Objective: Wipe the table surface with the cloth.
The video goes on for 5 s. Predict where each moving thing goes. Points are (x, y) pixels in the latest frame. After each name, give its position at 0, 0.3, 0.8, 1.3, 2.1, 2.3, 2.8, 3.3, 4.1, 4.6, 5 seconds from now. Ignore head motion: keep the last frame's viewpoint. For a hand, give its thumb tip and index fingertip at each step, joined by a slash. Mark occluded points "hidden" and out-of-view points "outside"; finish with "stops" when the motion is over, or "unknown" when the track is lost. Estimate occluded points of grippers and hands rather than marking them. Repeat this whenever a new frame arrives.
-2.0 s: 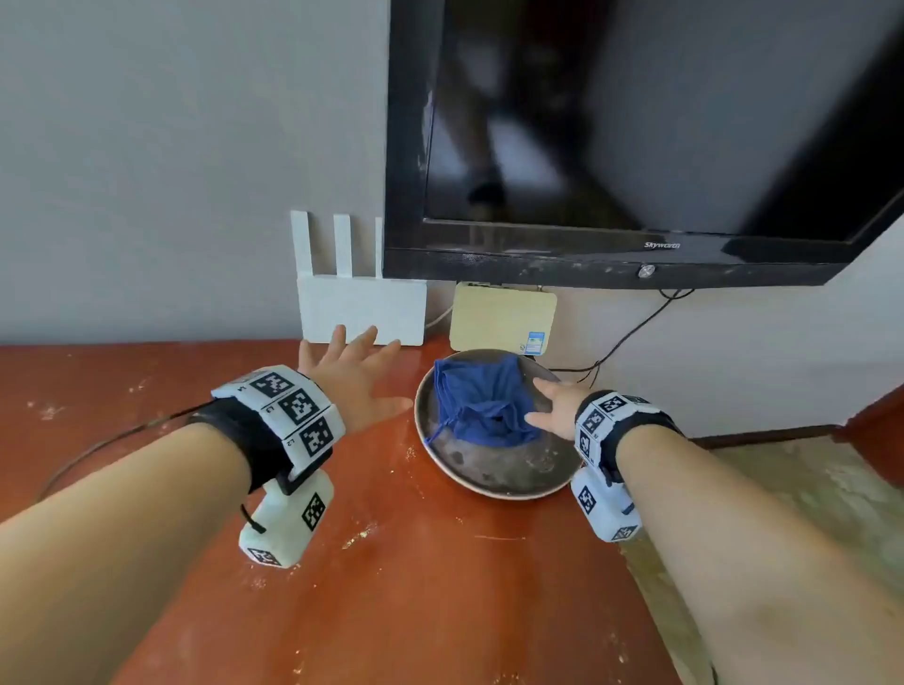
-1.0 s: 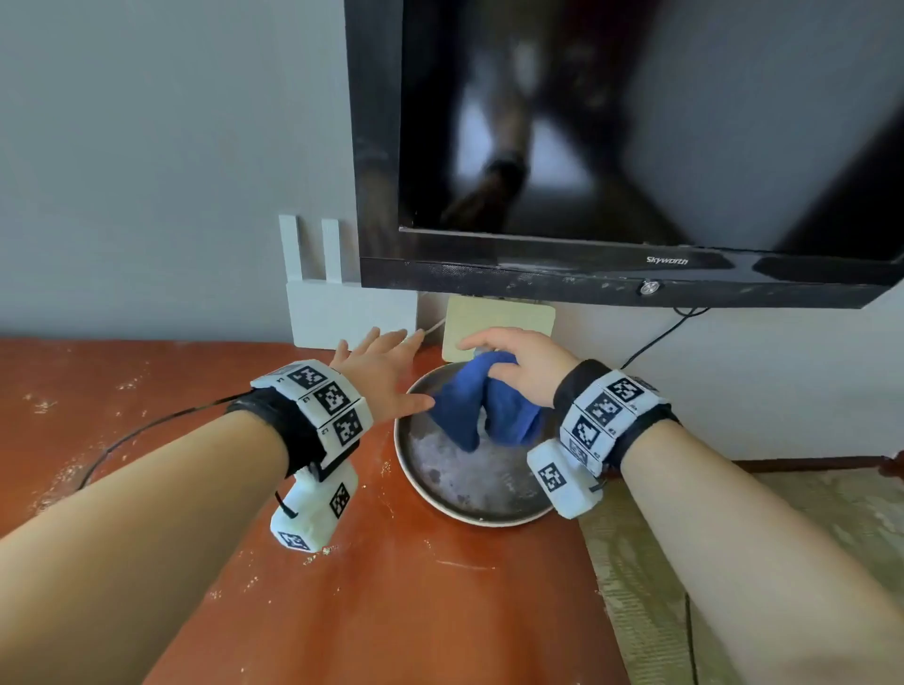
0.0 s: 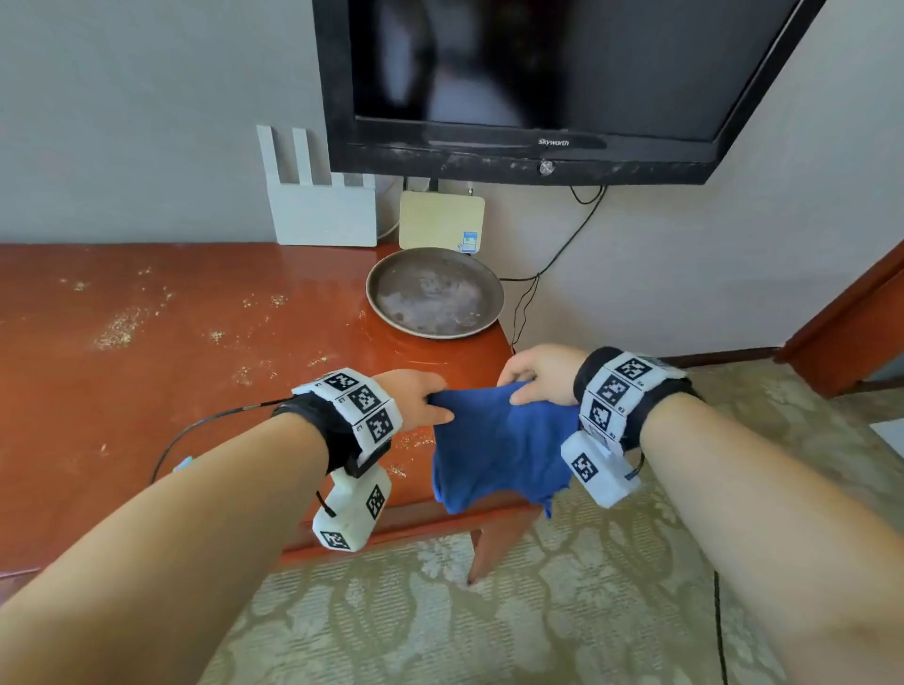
blue cloth: (499, 442) (460, 420) (481, 423) (499, 412) (509, 418) (502, 423) (504, 410) (494, 398) (484, 381) (478, 373) (502, 421)
left hand: (448, 405)/(432, 402) (430, 432)/(405, 381) (425, 478)/(388, 416) (445, 497)/(410, 418) (446, 499)/(410, 416) (446, 499)/(410, 417) (447, 498)/(409, 416) (407, 455)/(375, 389) (386, 433)/(365, 375) stops
right hand: (511, 397)/(498, 387) (476, 435)/(476, 386) (451, 448)/(454, 408) (468, 434)/(474, 396) (492, 436)/(499, 400) (471, 449)/(471, 407) (491, 431)/(501, 393) (474, 415)/(488, 380) (448, 396)/(464, 366) (439, 392)/(452, 360) (459, 446)/(470, 404)

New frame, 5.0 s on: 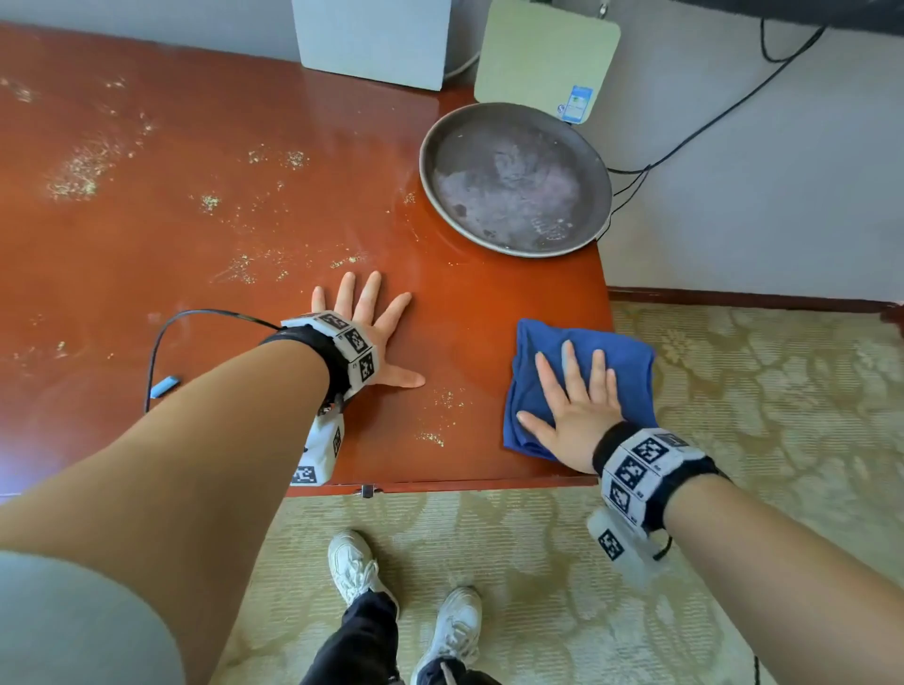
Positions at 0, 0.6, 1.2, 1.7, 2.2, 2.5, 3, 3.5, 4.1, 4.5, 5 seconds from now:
blue cloth: (579, 390) (586, 426) (595, 449) (586, 422) (538, 403) (546, 430) (518, 373) (548, 398) (550, 434) (463, 431) (582, 410)
left hand: (426, 381)/(404, 291) (426, 383)/(407, 286) (417, 387)/(389, 332) (413, 390)/(389, 342) (317, 412)/(296, 352) (342, 403)/(323, 341) (340, 409)/(323, 350) stops
right hand: (516, 413)/(539, 356) (550, 450)/(572, 392) (545, 479)/(557, 415) (543, 438)/(553, 386) (475, 408)/(491, 362) (497, 444)/(510, 394) (459, 386)/(473, 338) (494, 400)/(516, 358) (510, 444)/(515, 397) (403, 450)/(413, 391) (566, 413)/(591, 379)

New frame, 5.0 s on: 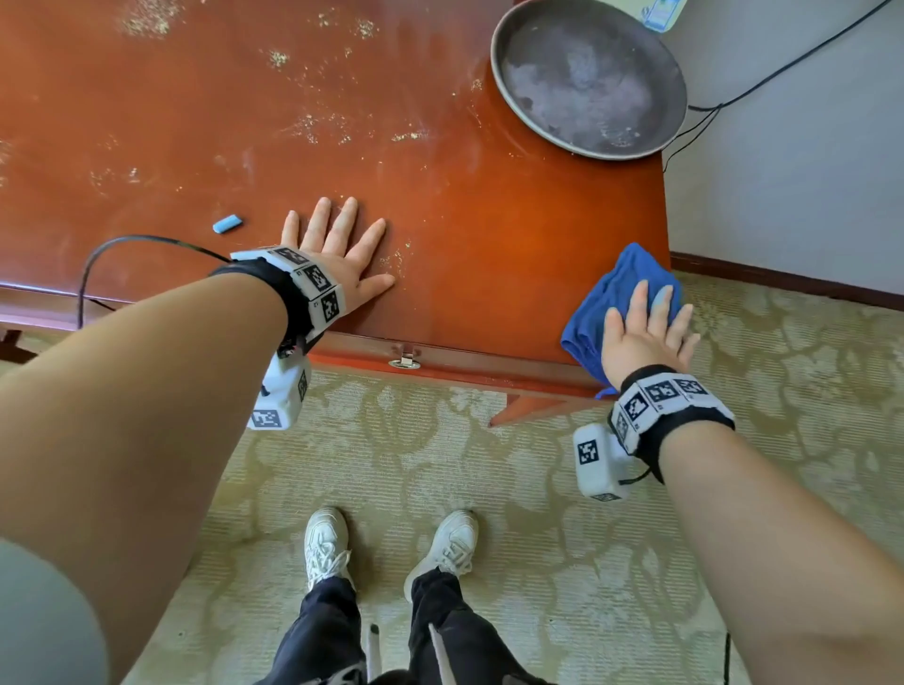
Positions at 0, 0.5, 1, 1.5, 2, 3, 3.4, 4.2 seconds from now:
blue cloth: (624, 314) (575, 295) (489, 299) (417, 276) (411, 241) (300, 267) (304, 231) (313, 232)
small light-blue cap: (226, 223) (226, 223) (226, 223) (226, 223) (226, 223) (186, 244) (363, 506) (363, 506)
left hand: (392, 274)/(380, 218) (388, 275)/(378, 219) (252, 267)/(204, 177) (252, 255)/(208, 176) (255, 257)/(216, 180) (166, 276)/(120, 196) (161, 330)/(121, 199) (131, 317)/(128, 202)
right hand: (610, 312)/(638, 286) (525, 284)/(556, 254) (428, 300)/(456, 257) (355, 283)/(372, 235) (346, 242)/(372, 201) (254, 293)/(245, 240) (238, 240)/(254, 197) (249, 235)/(268, 194)

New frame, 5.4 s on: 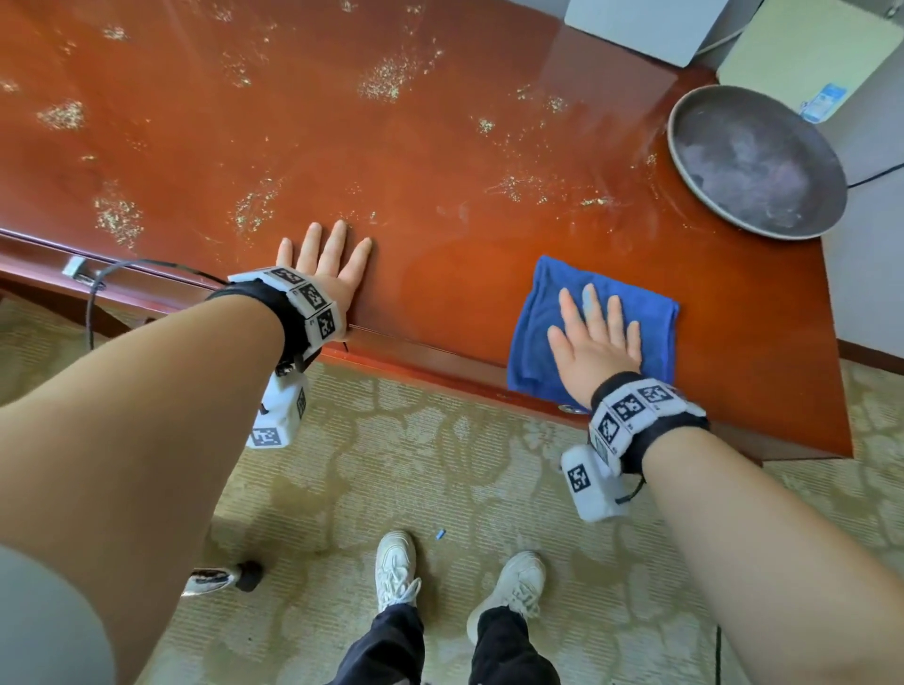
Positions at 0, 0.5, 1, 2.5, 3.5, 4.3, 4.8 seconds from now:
blue cloth: (593, 333) (532, 328) (548, 274) (393, 229) (338, 280) (341, 269) (357, 223)
left hand: (344, 335)/(362, 239) (345, 337)/(361, 238) (344, 337)/(361, 239) (218, 311)/(227, 191) stops
right hand: (554, 327)/(563, 291) (487, 335)/(493, 292) (499, 269)/(515, 236) (340, 225)/(363, 192) (286, 299)/(303, 264) (297, 288)/(304, 244) (302, 217)/(331, 185)

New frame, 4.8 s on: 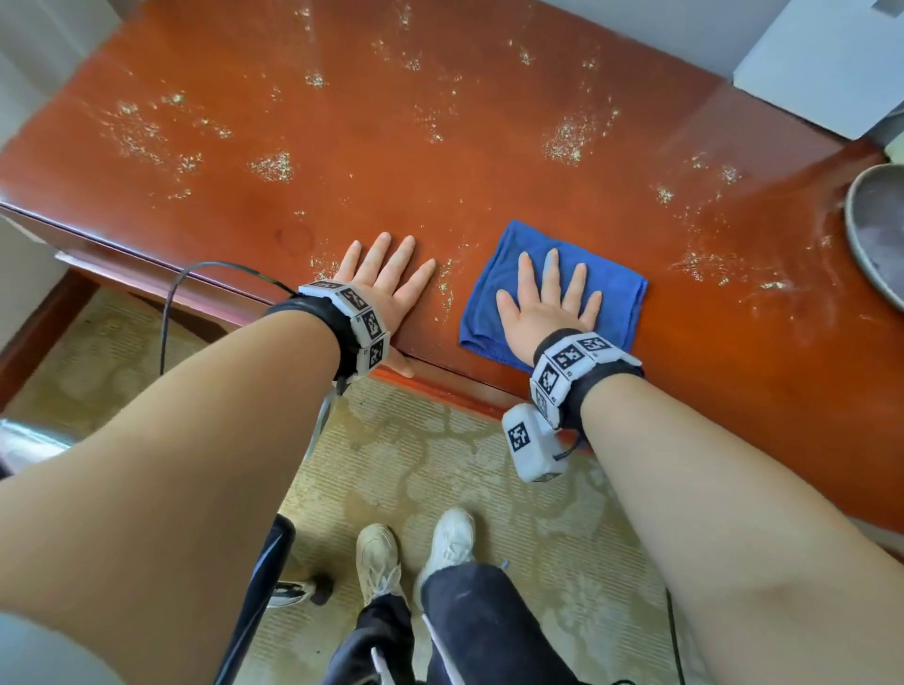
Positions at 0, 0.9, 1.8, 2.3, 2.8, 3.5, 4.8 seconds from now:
blue cloth: (552, 299) (494, 270) (447, 317) (495, 284) (457, 308) (448, 294) (370, 287)
left hand: (413, 375)/(427, 256) (336, 338)/(309, 224) (319, 335)/(317, 226) (318, 334)/(316, 225) (319, 335)/(316, 224) (298, 328)/(287, 211) (257, 305)/(231, 202)
right hand: (501, 291)/(522, 256) (439, 271)/(455, 232) (389, 325)/(400, 275) (444, 283)/(459, 245) (418, 321)/(410, 275) (400, 298)/(399, 255) (320, 328)/(324, 294)

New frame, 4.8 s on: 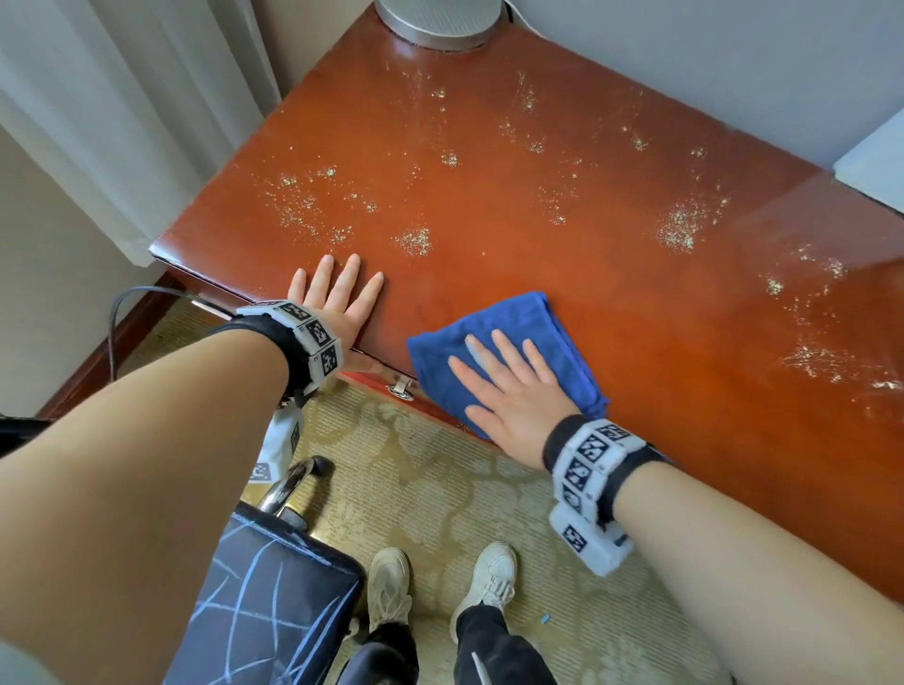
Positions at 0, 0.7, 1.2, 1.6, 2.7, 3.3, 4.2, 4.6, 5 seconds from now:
blue cloth: (506, 366) (516, 369) (515, 294) (535, 323) (423, 274) (456, 273) (437, 344) (387, 295) (328, 294)
left hand: (394, 371)/(375, 271) (395, 371)/(376, 271) (395, 373)/(375, 271) (363, 332)/(328, 253) (330, 347)/(311, 232) (337, 348)/(311, 230) (472, 374)/(474, 299) (441, 311)/(426, 246) (375, 314)/(348, 251)
right hand: (464, 405)/(454, 364) (480, 411)/(465, 356) (467, 297)/(478, 259) (490, 334)/(490, 290) (369, 289)/(375, 243) (407, 283)/(414, 244) (483, 287)/(487, 250) (484, 295)/(489, 255) (413, 281)/(411, 240)

